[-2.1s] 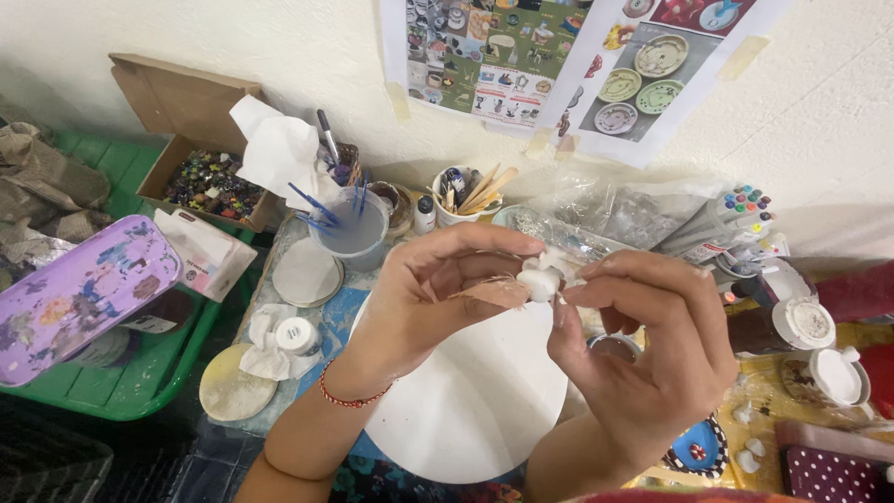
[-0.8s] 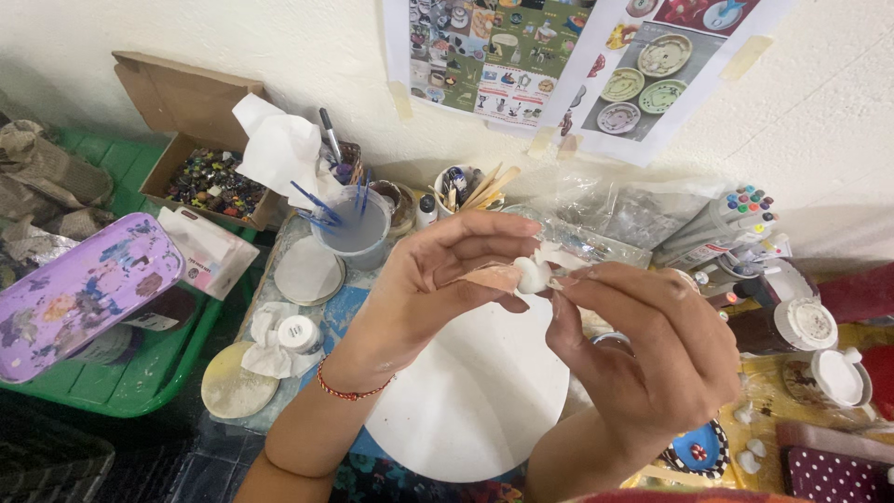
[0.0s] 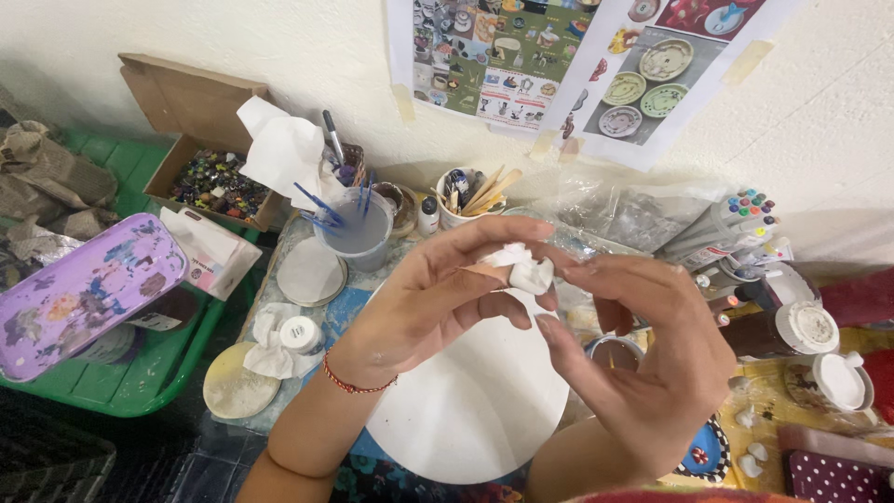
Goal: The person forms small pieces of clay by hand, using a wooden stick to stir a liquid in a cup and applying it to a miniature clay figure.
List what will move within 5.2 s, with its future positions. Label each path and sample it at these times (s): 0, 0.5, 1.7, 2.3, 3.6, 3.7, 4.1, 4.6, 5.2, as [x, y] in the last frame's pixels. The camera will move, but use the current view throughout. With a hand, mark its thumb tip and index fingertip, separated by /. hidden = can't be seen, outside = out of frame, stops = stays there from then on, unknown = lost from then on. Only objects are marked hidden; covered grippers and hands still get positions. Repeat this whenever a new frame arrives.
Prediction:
small white clay figure: [529, 274] [527, 268] [540, 271] [537, 260] [539, 258] [537, 255] [534, 246] [531, 239] [535, 245]
left hand: [496, 274]/[541, 230] [502, 264]/[521, 239] [516, 287]/[543, 261] [520, 282]/[524, 248] [516, 279]/[523, 249] [520, 278]/[524, 247] [514, 273]/[510, 239] [517, 272]/[511, 233] [517, 272]/[517, 235]
right hand: [542, 308]/[592, 268] [527, 283]/[578, 270] [547, 294]/[591, 264] [552, 283]/[586, 253] [560, 264]/[583, 266] [557, 272]/[584, 264] [556, 271]/[581, 255] [561, 265]/[576, 253] [565, 272]/[579, 259]

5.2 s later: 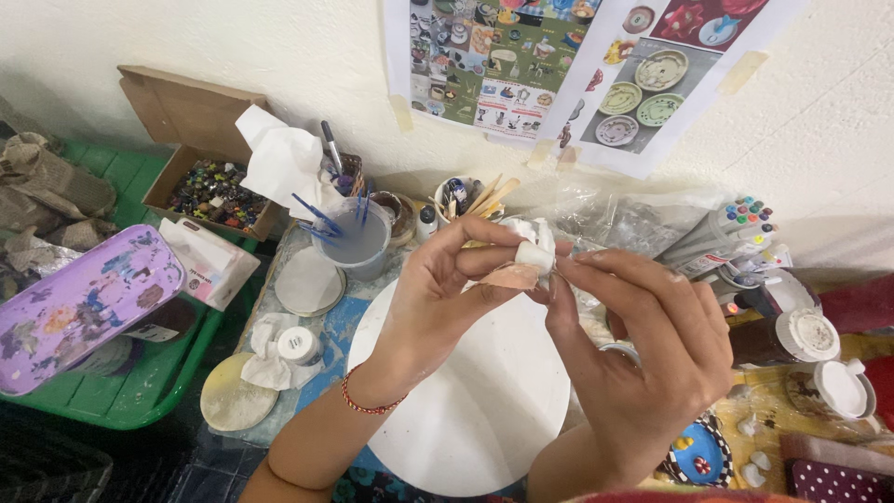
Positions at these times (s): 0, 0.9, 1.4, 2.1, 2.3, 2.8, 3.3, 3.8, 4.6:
small white clay figure: [535, 254] [550, 270] [535, 265] [527, 266] [527, 266] [543, 297] [575, 350] [592, 389] [515, 275]
white clay fragment: hidden hidden hidden hidden [579, 264] [681, 309] [709, 401] [644, 439] hidden
left hand: [517, 281]/[517, 245] [536, 303]/[554, 256] [520, 294]/[546, 240] [509, 287]/[528, 244] [513, 290]/[531, 237] [541, 333]/[548, 274] [564, 370]/[589, 324] [582, 410]/[602, 382] [514, 297]/[521, 259]
right hand: [565, 280]/[578, 268] [591, 280]/[612, 277] [542, 290]/[579, 259] [570, 289]/[587, 278] [605, 286]/[624, 278] [687, 316]/[721, 331] [720, 412]/[764, 380] [648, 433]/[657, 436] [584, 277]/[589, 263]

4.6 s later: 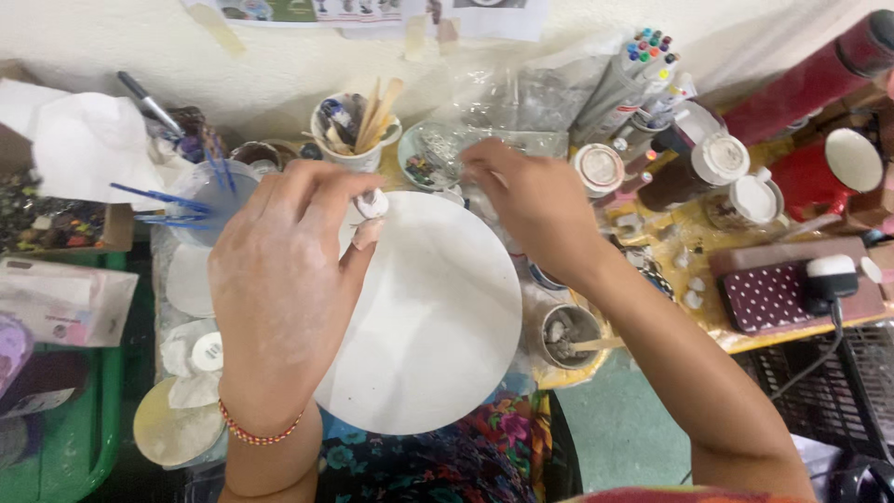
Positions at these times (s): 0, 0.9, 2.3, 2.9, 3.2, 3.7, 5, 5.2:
wooden modeling stick: [592, 345] [592, 345] [592, 345] [630, 353] [662, 370] [672, 377] [628, 375] [624, 373]
small cup of gray clay chunks: [568, 337] [568, 337] [568, 337] [568, 337] [578, 344] [572, 360] [574, 356] [573, 352]
left hand: [380, 229]/[369, 183] [379, 227]/[368, 187] [550, 347]/[595, 274] [570, 431]/[584, 368] [579, 391]/[585, 325] [612, 386]/[581, 313] [608, 389]/[582, 317] [603, 382]/[582, 316]
right hand: [471, 175]/[472, 158] [447, 161]/[431, 157] [622, 356]/[630, 335] [641, 355]/[635, 346] [659, 367]/[660, 364] [678, 371]/[653, 365] [648, 351]/[626, 385] [644, 351]/[614, 384]

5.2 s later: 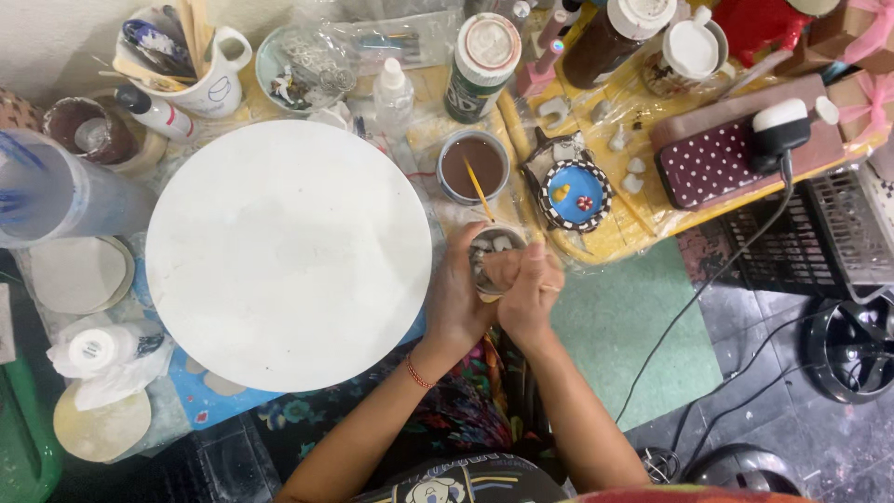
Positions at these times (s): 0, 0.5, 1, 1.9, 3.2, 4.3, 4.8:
wooden modeling stick: [525, 275] [515, 283] [524, 253] [514, 285] [518, 277] [527, 251] [519, 271]
small cup of gray clay chunks: [494, 258] [496, 251] [490, 258] [492, 256] [477, 255] [473, 252] [470, 250]
left hand: [513, 287]/[476, 222] [509, 277]/[476, 224] [517, 291]/[473, 224] [503, 277]/[473, 219] [495, 289]/[441, 208] [493, 287]/[442, 207] [489, 278]/[441, 210]
right hand: [541, 248]/[520, 288] [524, 257]/[500, 292] [577, 221]/[544, 262] [524, 253]/[501, 287] [506, 292]/[518, 267] [524, 248]/[517, 243] [511, 273]/[511, 262]

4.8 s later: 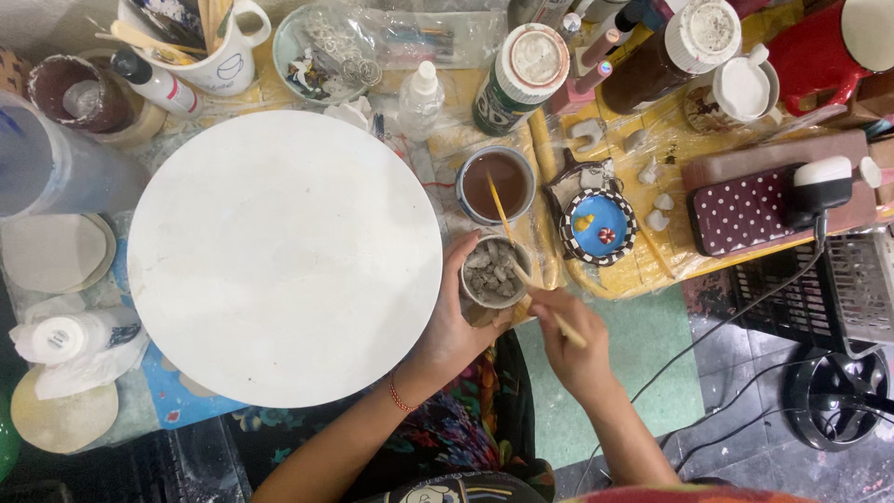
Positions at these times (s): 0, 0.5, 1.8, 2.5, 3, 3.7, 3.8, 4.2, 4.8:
wooden modeling stick: [546, 305] [545, 310] [523, 318] [562, 314] [551, 281] [526, 333] stops
blue cup of brown liquid: [494, 186] [494, 186] [494, 186] [494, 186] [494, 186] [496, 193] [495, 196] [529, 190] [533, 268]
thin yellow paintbrush: [499, 205] [499, 205] [499, 205] [499, 205] [499, 205] [499, 205] [499, 205] [525, 217] [559, 300]
right hand: [537, 305]/[538, 294] [531, 315]/[535, 302] [517, 313]/[535, 313] [566, 314]/[576, 313] [565, 273]/[562, 282] [514, 234]/[496, 141] [508, 238]/[492, 147] [531, 243]/[521, 174] [538, 322]/[541, 280]

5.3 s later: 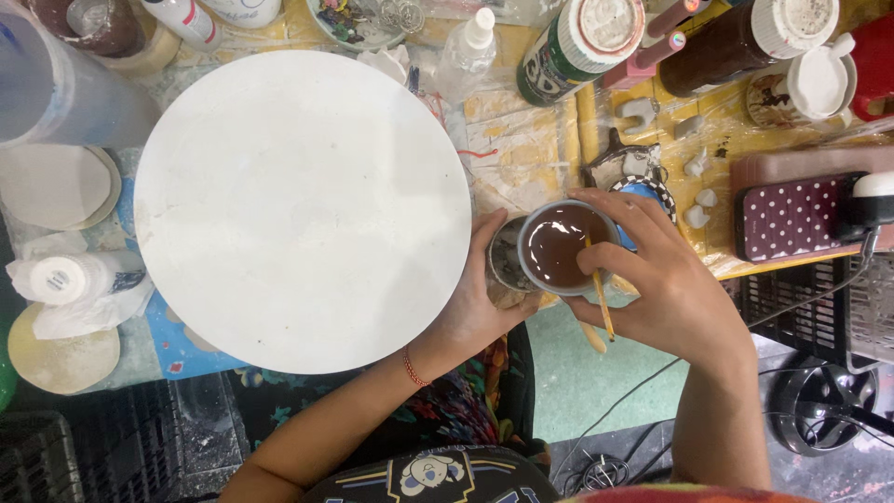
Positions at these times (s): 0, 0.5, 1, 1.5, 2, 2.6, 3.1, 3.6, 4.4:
wooden modeling stick: [590, 331] [590, 331] [590, 331] [590, 331] [590, 331] [590, 331] [590, 331] [573, 269] [543, 264]
small cup of gray clay chunks: [510, 257] [510, 257] [508, 259] [513, 256] [519, 255] [528, 257] [528, 260] stops
blue cup of brown liquid: [567, 247] [564, 250] [559, 250] [567, 249] [581, 212] [540, 142] stops
thin yellow paintbrush: [599, 289] [597, 289] [595, 288] [618, 289] [603, 246] [526, 167] stops
right hand: [575, 308]/[586, 266] [574, 309]/[585, 264] [576, 312]/[582, 264] [578, 302]/[605, 266] [573, 265]/[617, 214] [517, 188]/[571, 131] [591, 304]/[618, 280] [644, 319]/[600, 321] [614, 269]/[599, 296]

